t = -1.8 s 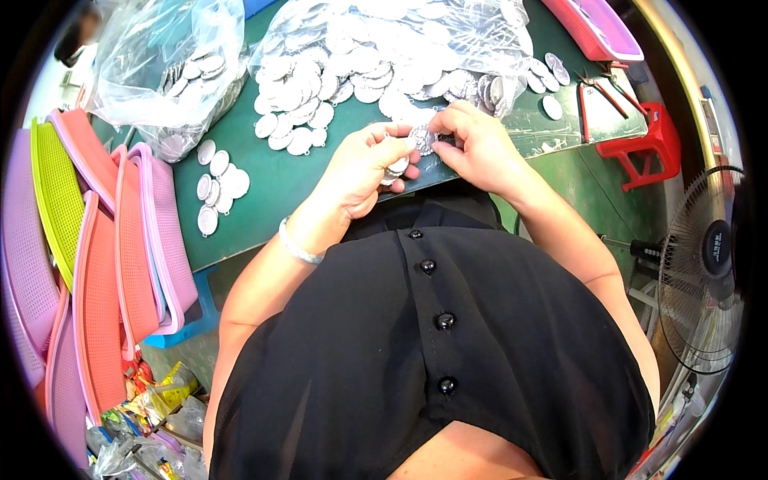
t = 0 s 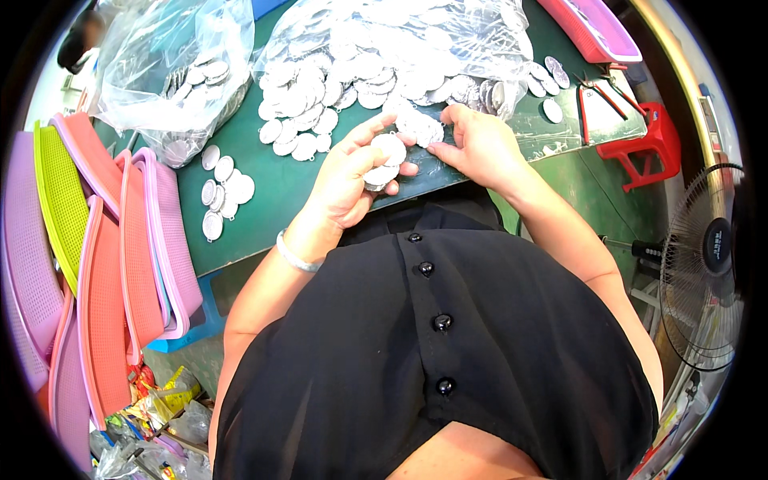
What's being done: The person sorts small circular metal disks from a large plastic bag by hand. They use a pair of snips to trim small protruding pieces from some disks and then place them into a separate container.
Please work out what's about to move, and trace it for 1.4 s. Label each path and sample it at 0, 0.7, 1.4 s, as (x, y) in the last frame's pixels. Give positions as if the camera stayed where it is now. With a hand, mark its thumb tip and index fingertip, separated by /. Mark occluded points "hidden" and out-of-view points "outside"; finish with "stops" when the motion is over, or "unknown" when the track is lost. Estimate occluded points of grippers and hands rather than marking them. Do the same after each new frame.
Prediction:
silver metal disk: (428, 132) (405, 143) (383, 147)
left hand: (386, 147)/(398, 126) (389, 139)/(406, 132) (374, 140)/(380, 130)
right hand: (438, 145)/(452, 126) (436, 143)/(432, 134) (431, 143)/(441, 125)

